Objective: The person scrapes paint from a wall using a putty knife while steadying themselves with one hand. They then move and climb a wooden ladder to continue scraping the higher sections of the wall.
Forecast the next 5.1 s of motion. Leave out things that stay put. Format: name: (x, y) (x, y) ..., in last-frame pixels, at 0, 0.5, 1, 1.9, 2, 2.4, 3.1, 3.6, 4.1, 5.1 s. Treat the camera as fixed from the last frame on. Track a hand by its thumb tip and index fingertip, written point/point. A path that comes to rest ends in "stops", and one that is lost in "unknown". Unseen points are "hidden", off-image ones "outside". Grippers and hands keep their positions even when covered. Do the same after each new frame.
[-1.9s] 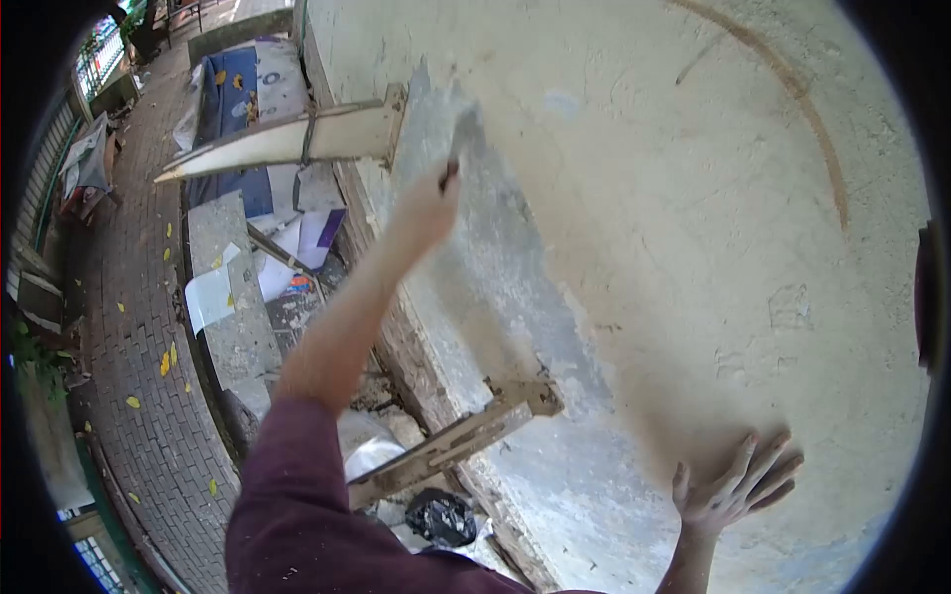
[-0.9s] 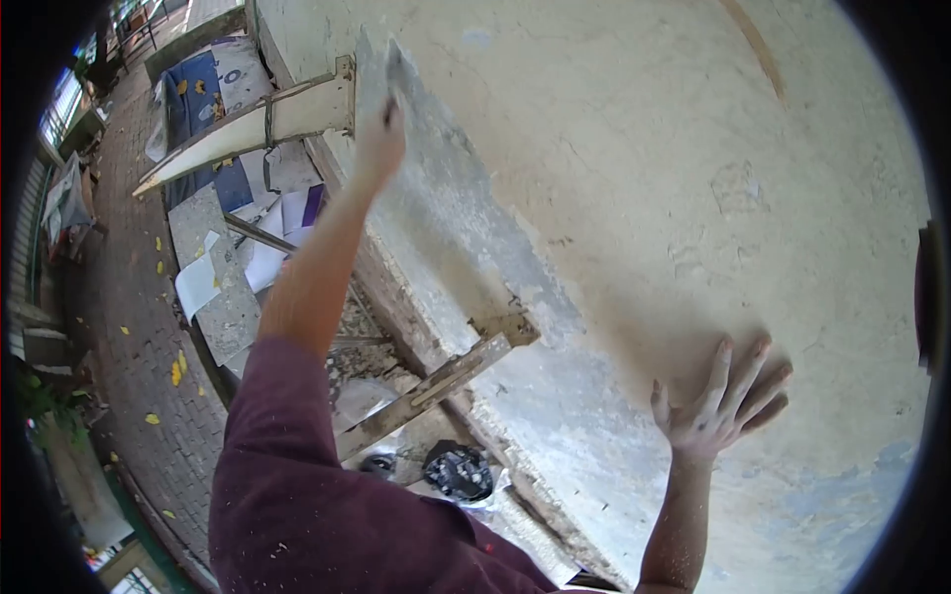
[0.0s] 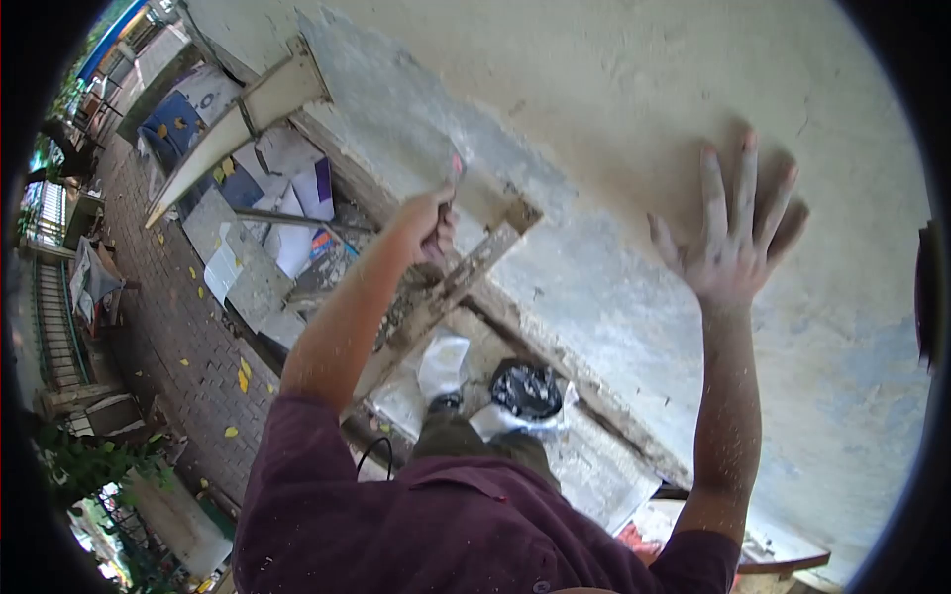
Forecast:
metal putty knife with dark red handle: (450, 193) (448, 175) (509, 294) (462, 171) (439, 157) (436, 140) (429, 141) (464, 110) (456, 147) (529, 110)
left hand: (454, 184)/(451, 200) (453, 179)/(467, 193) (528, 308)/(520, 284) (437, 327)/(413, 298) stops
right hand: (656, 201)/(706, 139) (656, 208)/(702, 144) (555, 343)/(543, 313) (449, 170)/(443, 182) (434, 160)/(428, 171) (426, 133)/(426, 140) (421, 146)/(414, 145) (453, 129)/(448, 121) (453, 148)/(433, 153) (516, 122)/(489, 137)

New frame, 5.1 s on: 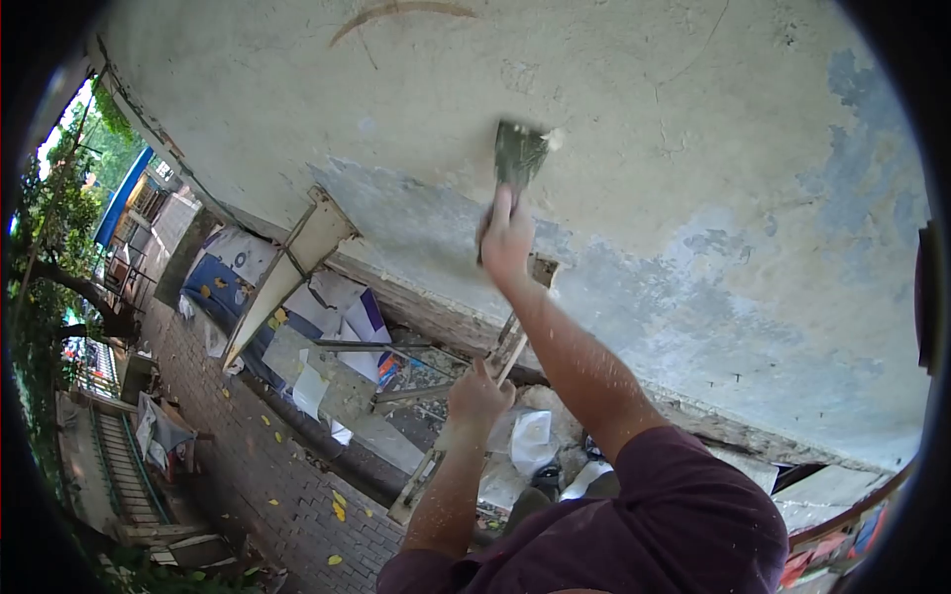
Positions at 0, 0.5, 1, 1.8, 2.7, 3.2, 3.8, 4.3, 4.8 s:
metal putty knife with dark red handle: (508, 187) (533, 234) (515, 193) (592, 277) (710, 300) (779, 199) (770, 189) (770, 83) (694, 100)
left hand: (506, 382)/(476, 366) (508, 383)/(475, 363) (506, 385)/(473, 363) (507, 374)/(480, 355) (711, 328)/(690, 331) (789, 232)/(768, 232) (785, 223)/(759, 231) (791, 141)/(762, 158) (720, 127)/(682, 154)
right hand: (503, 199)/(491, 217) (526, 232)/(522, 240) (506, 189)/(504, 208) (585, 273)/(583, 277) (764, 359)/(757, 348) (770, 427)/(763, 426) (792, 403)/(795, 397) (889, 230)/(910, 209) (891, 224)/(913, 204)

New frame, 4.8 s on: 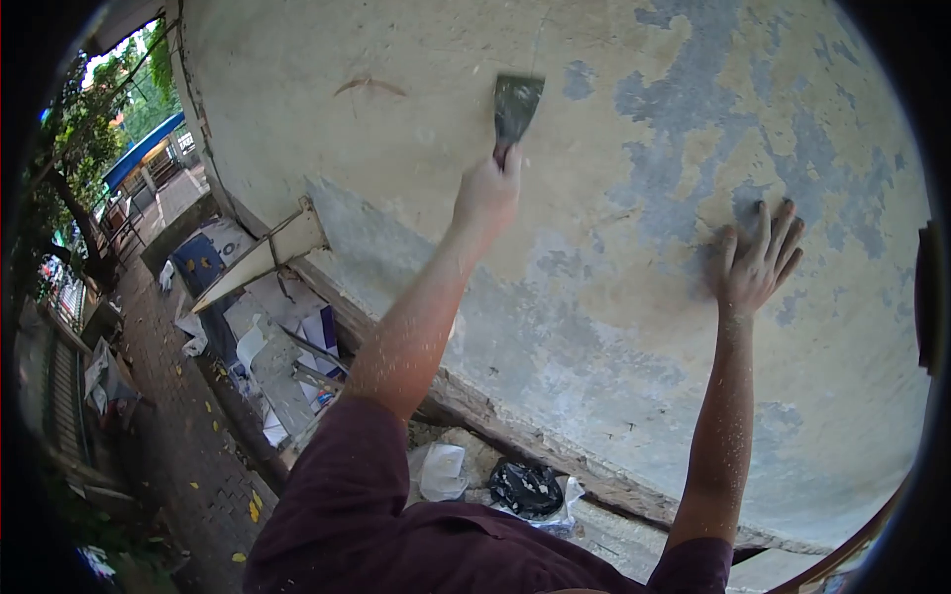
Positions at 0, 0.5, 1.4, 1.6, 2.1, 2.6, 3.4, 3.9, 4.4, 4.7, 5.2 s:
metal putty knife with dark red handle: (505, 144) (419, 111) (409, 17) (401, 172) (430, 169) (464, 173) (524, 35) (542, 99) outside (530, 306) (612, 144)
left hand: (515, 158)/(505, 183) (424, 121)/(422, 138) (417, 34)/(403, 64) (407, 157)/(403, 164) (439, 158)/(429, 154) (473, 174)/(458, 178) (531, 57)/(512, 89) (555, 133)/(535, 162) (646, 24)/(604, 63) (538, 311)/(521, 319) (627, 166)/(604, 177)
right hand: (733, 223)/(767, 199) (703, 181)/(740, 155) (694, 177)/(736, 152) (693, 179)/(738, 154) (694, 181)/(739, 158) (693, 187)/(732, 160) (689, 192)/(728, 162) (688, 190)/(726, 163) (704, 203)/(739, 172) (775, 273)/(810, 255) (773, 274)/(809, 255)

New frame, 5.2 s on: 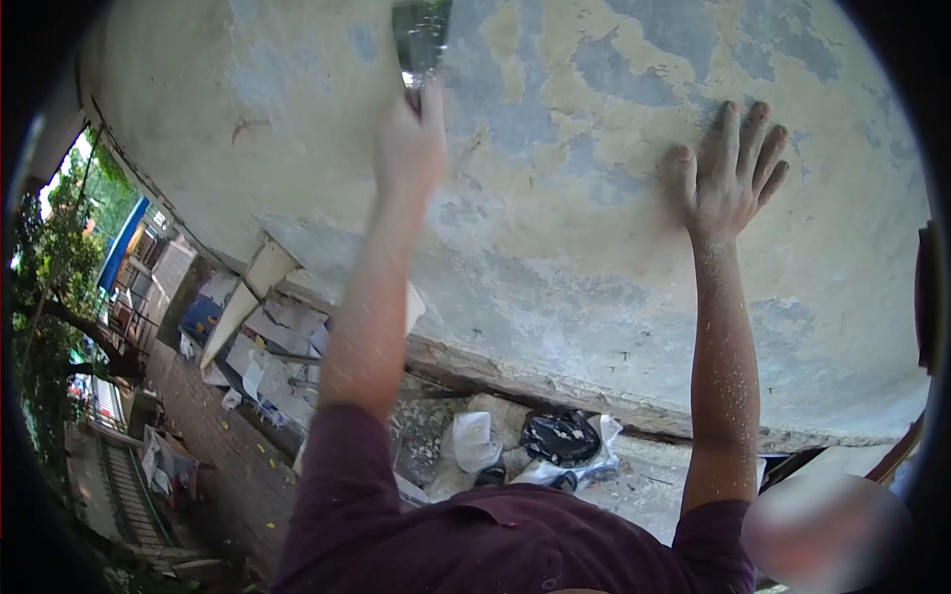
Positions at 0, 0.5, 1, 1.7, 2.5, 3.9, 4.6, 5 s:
metal putty knife with dark red handle: (418, 82) (491, 263) (435, 176) (253, 136) (249, 168) (249, 180) (218, 131) (232, 126)
left hand: (435, 96)/(434, 115) (503, 273)/(492, 283) (445, 182)/(444, 201) (266, 156)/(255, 141) (255, 179)/(249, 161) (250, 189)/(246, 174) (226, 141)/(220, 128) (243, 137)/(234, 123)
right hand: (685, 140)/(729, 100) (685, 140)/(727, 102) (691, 142)/(735, 104) (607, 108)/(661, 54) (393, 91)/(397, 33) stops

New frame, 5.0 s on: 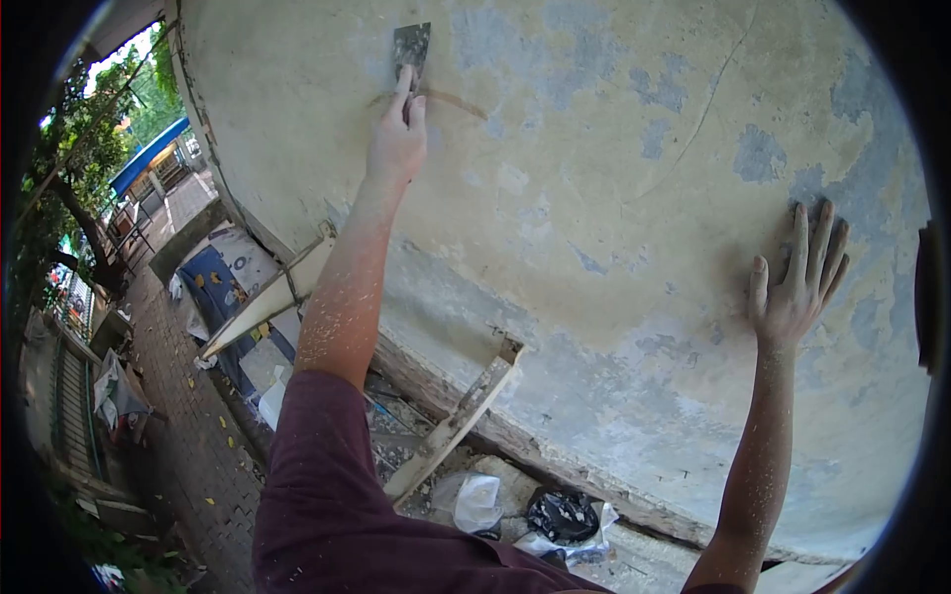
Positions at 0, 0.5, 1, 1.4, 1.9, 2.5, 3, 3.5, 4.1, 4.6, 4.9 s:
metal putty knife with dark red handle: (407, 83) (404, 100) (416, 63) (424, 153) (421, 143) (441, 117) (456, 138) outside outside outside outside
left hand: (419, 109)/(408, 80) (413, 123)/(403, 95) (425, 95)/(418, 68) (424, 168)/(419, 138) (419, 152)/(420, 117) (441, 127)/(439, 94) (454, 138)/(455, 96) outside outside outside outside

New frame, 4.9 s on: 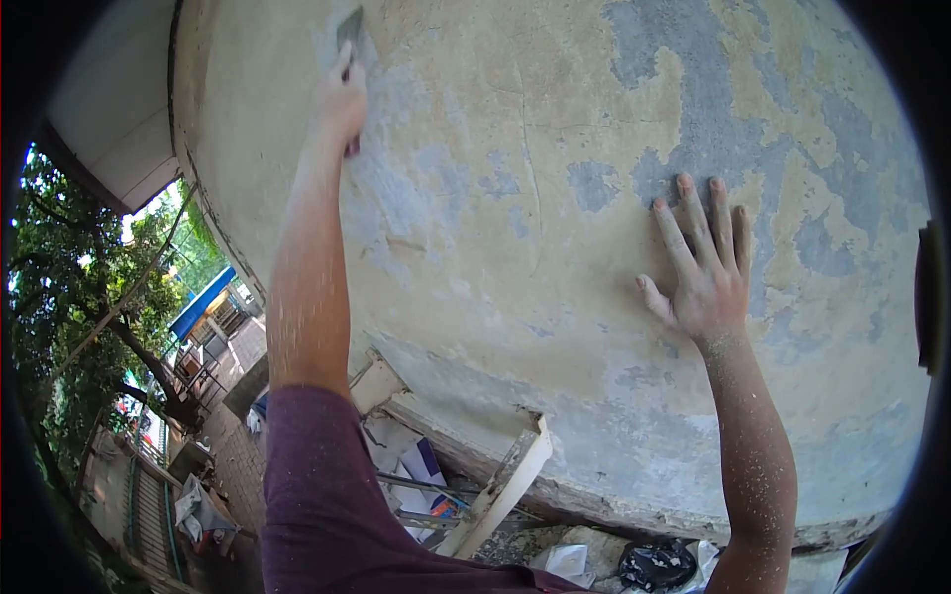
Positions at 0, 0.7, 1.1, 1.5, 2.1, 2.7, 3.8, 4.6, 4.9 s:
metal putty knife with dark red handle: (348, 68) (360, 49) (365, 98) (454, 224) (379, 26) (383, 38) (433, 73) (532, 277) (545, 267)
left hand: (365, 80)/(356, 69) (373, 60)/(364, 49) (375, 87)/(360, 86) (455, 232)/(450, 201) (393, 27)/(382, 14) (400, 44)/(390, 38) (460, 61)/(438, 57) (484, 238)/(463, 210) (509, 262)/(467, 227)

